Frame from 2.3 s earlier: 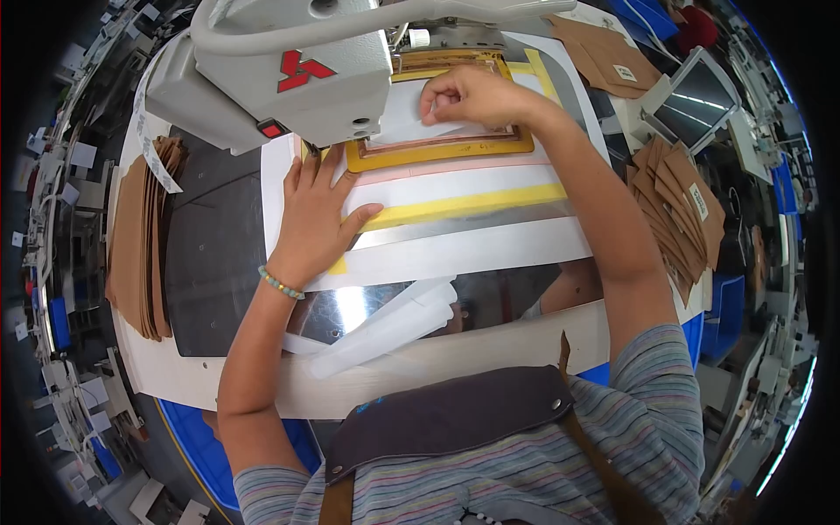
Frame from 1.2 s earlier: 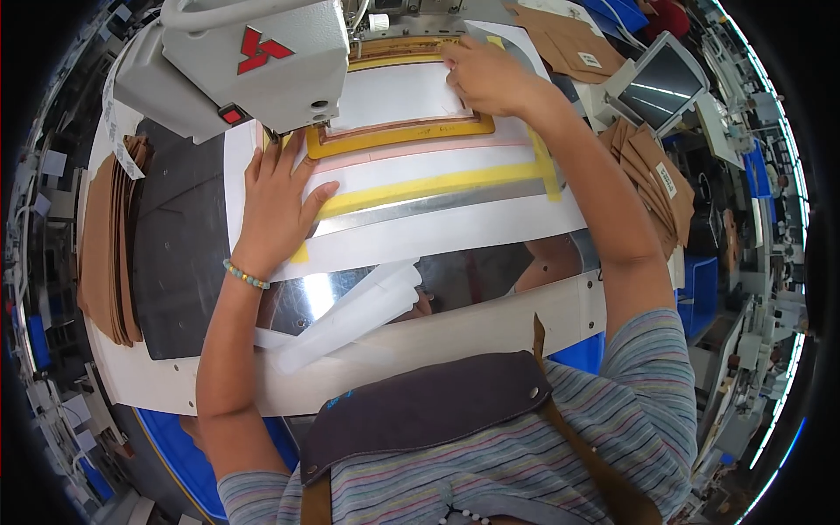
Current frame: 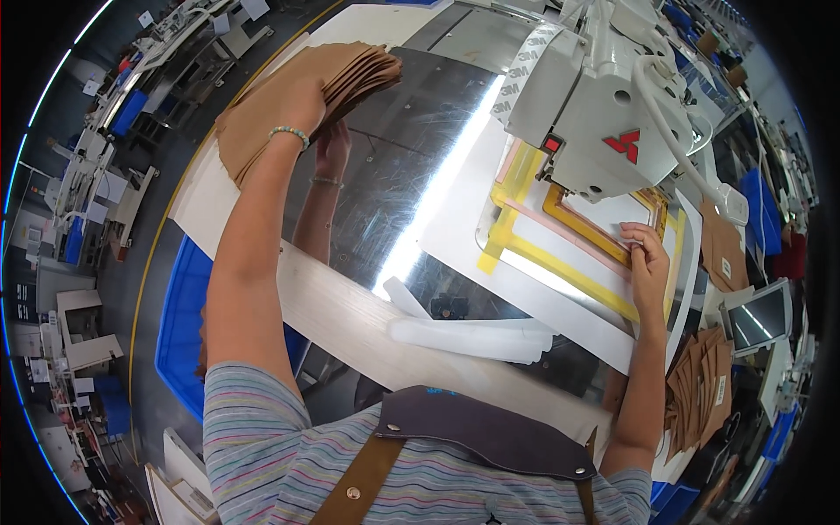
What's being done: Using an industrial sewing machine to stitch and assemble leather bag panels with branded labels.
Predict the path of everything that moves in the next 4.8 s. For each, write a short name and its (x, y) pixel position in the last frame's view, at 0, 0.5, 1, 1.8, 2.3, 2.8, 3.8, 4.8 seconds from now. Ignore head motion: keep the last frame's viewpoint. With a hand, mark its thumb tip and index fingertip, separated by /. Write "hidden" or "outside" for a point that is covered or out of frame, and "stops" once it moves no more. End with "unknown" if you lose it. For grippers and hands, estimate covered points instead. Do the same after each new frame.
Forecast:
large brown panel: (282, 98) (297, 86) (278, 94) (448, 168) (464, 170) (472, 175) (469, 165) (620, 222)
left hand: (325, 88)/(326, 84) (316, 86)/(320, 90) (314, 74)/(313, 77) (366, 215)/(377, 197) (338, 201)/(350, 186) (340, 198)/(347, 182) (321, 172)/(328, 163) (496, 212)/(516, 191)
right hand: (638, 247)/(625, 235) (631, 244)/(620, 239) (632, 246)/(622, 241) (511, 235)/(505, 213) (534, 234)/(532, 225) (542, 243)/(541, 240) (530, 237)/(531, 234) (648, 316)/(663, 297)

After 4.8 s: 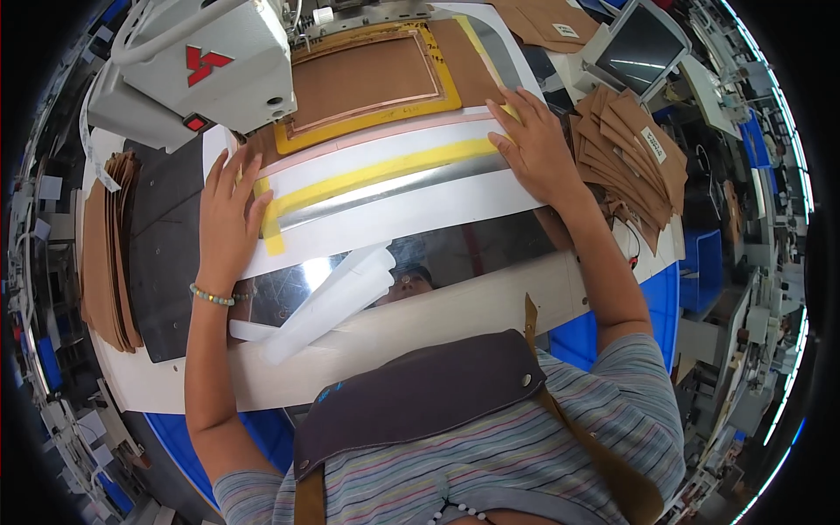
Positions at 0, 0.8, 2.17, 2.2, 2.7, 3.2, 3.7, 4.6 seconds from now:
large brown panel: (374, 85) (353, 95) (370, 90) (365, 90) (359, 90) (387, 85) stops
brown pocket piece with label: (648, 147) (648, 147) (648, 147) (643, 137) (483, 47) (358, 81) stops
left hand: (259, 193)/(258, 161) (262, 196)/(253, 163) (243, 202)/(242, 170) (242, 204)/(240, 171) (249, 173)/(246, 145) (286, 127)/(295, 106) (273, 125)/(282, 104) (271, 120)/(295, 87)
right hand: (494, 136)/(496, 106) (500, 137)/(494, 107) (611, 104)/(616, 93) (631, 110)/(638, 102) (505, 48)/(507, 41) (351, 82)/(345, 82) (330, 124)/(306, 129) (330, 124)/(303, 127)

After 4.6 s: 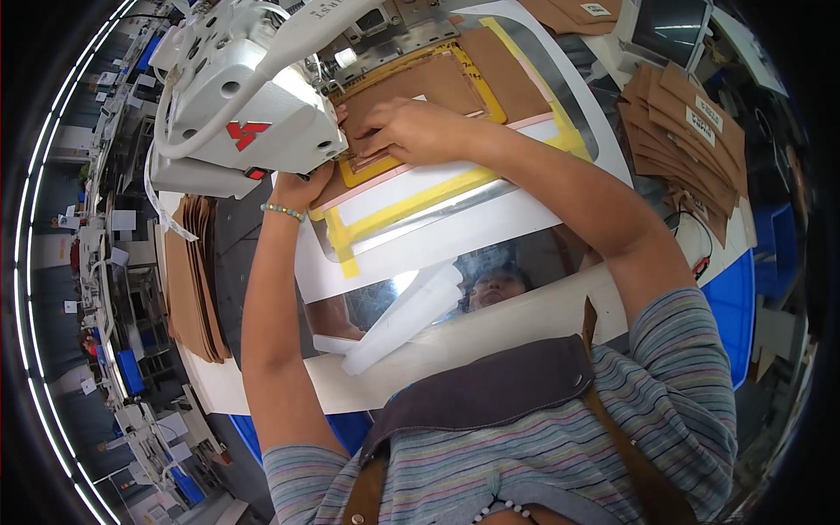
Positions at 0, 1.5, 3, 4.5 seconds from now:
large brown panel: (430, 105) (430, 105) (433, 163) (383, 189)
brown pocket piece with label: (409, 105) (422, 136) (434, 156) (377, 185)
left hand: (332, 151)/(347, 118) (303, 187)/(306, 173) (412, 200)/(402, 161) (412, 200)/(394, 165)
right hand: (388, 149)/(363, 155) (387, 146)/(365, 148) (493, 139)/(473, 121) (446, 148)/(424, 141)

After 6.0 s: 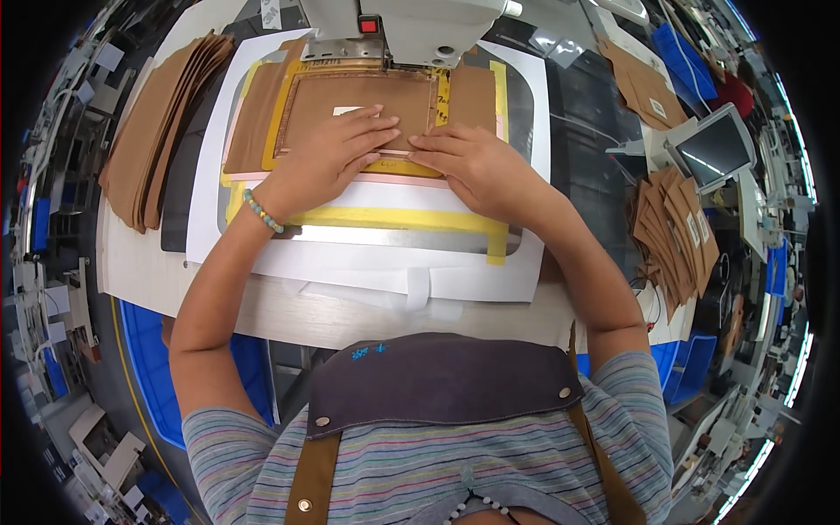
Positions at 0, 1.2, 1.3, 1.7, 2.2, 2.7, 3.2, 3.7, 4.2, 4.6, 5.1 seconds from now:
large brown panel: (361, 115) (354, 89) (354, 83) (359, 63) (364, 78) (373, 106) (443, 105) (482, 86) (490, 80) (399, 89) (254, 191)
brown pocket piece with label: (360, 112) (352, 83) (352, 77) (358, 56) (361, 80) (399, 93) (437, 108) (437, 108) (494, 71) (395, 80) (239, 199)
translucent white strip: (417, 289) (417, 289) (417, 289) (417, 289) (417, 289) (403, 278) (409, 240) (485, 160) (480, 139) (486, 144) (493, 144)
left hand: (373, 156)/(391, 134) (396, 140)/(410, 112) (397, 133)/(412, 106) (402, 105)/(411, 83) (305, 79)/(307, 63) (268, 89)/(260, 71) (339, 80)/(320, 52) (382, 76)/(368, 60) (390, 76)/(384, 63) (297, 112)/(286, 113) (163, 264)/(151, 246)
right hand: (444, 175)/(416, 155) (449, 150)/(417, 124) (448, 145)/(418, 119) (469, 126)/(448, 107) (442, 192)/(430, 163) (436, 279)/(434, 269) (475, 249)/(470, 239) (487, 182)/(496, 160) (499, 156)/(494, 151) (506, 157)/(502, 157) (512, 150)/(509, 144)

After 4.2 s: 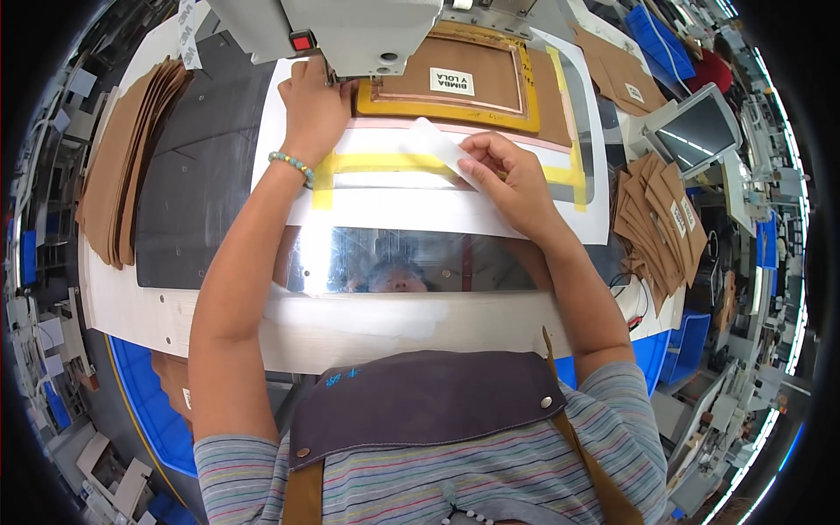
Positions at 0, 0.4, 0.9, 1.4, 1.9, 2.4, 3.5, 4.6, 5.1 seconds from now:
large brown panel: (453, 81) (357, 101) (216, 222) (205, 227) (187, 247) (153, 303) (162, 378) stops
brown pocket piece with label: (450, 74) (340, 98) (210, 226) (202, 235) (193, 247) (163, 301) hidden hidden hidden
translucent white strip: (442, 147) (452, 151) (468, 147) (474, 147) (486, 150) (492, 139) (426, 92) (439, 99) (439, 101)
left hand: (350, 85)/(343, 73) (255, 133)/(245, 136) (143, 297)/(130, 279) (156, 295)/(138, 262) (157, 310)/(129, 284) (146, 377)/(122, 369) (276, 174)/(280, 134) unknown
right hand: (466, 162)/(461, 156) (474, 162)/(470, 162) (481, 154)/(477, 147) (487, 155)/(484, 150) (492, 151)/(488, 150) (497, 149)/(492, 148) (449, 87)/(460, 97) (507, 103)/(508, 104) (520, 109)/(514, 114)

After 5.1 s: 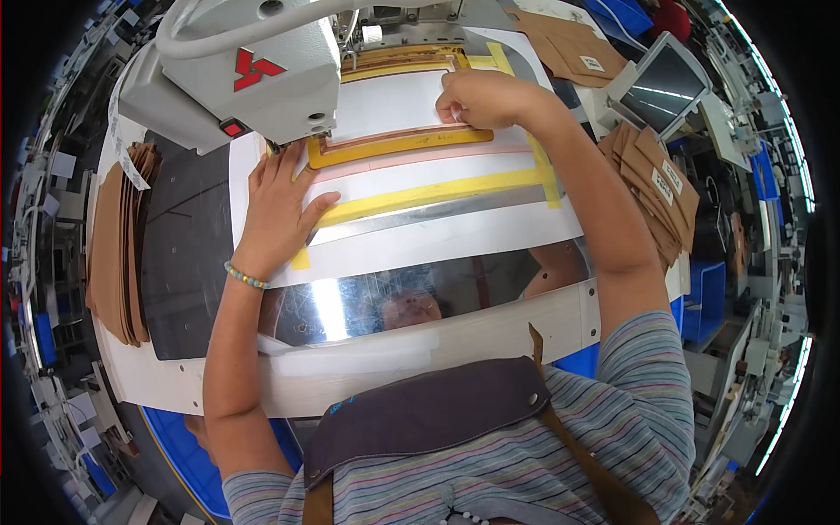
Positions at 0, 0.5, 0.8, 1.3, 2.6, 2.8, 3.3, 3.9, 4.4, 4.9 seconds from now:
large brown panel: (108, 249) (108, 249) (108, 249) (101, 263) (190, 228) (200, 214) (301, 155) (410, 105) (384, 110) (372, 115)
translucent white strip: (391, 129) (393, 125) (374, 123) (396, 124) (396, 124) (396, 124) hidden hidden hidden hidden
left hand: (335, 195)/(317, 154) (336, 193)/(318, 156) (334, 195)/(315, 159) (150, 186)/(149, 181) (224, 274)/(229, 242) (182, 308)/(179, 292) (224, 228)/(231, 200) (287, 201)/(292, 165) (286, 206)/(279, 172) (291, 210)/(287, 176)
right hand: (470, 116)/(466, 123) (465, 112)/(459, 118) (360, 124)/(348, 128) (451, 113)/(430, 100) (322, 215)/(305, 206) (308, 215)/(295, 210) (441, 170)/(437, 165) (515, 168)/(517, 134) stops

